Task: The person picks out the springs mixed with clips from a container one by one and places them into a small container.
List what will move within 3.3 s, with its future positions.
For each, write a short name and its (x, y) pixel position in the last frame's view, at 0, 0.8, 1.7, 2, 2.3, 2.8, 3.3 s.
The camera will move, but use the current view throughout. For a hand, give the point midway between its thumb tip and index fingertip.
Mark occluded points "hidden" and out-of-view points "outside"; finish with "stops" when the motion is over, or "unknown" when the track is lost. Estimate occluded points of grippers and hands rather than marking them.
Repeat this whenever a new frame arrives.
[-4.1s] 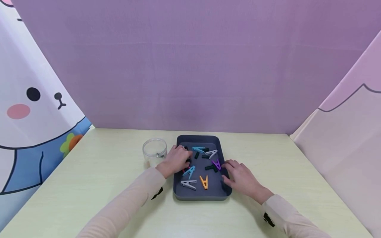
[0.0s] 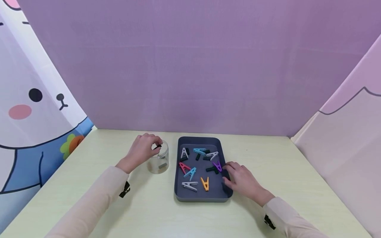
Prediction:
black coil spring: (157, 147) (160, 163) (160, 163) (160, 163) hidden hidden hidden
left hand: (159, 146) (159, 148) (166, 144) (172, 146) (180, 150) (187, 156) (188, 158)

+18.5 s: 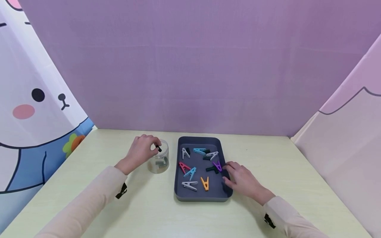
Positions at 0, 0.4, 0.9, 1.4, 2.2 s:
black coil spring: (158, 148) (163, 162) (163, 162) hidden hidden
left hand: (158, 147) (157, 148) (159, 145) (173, 147) (196, 163)

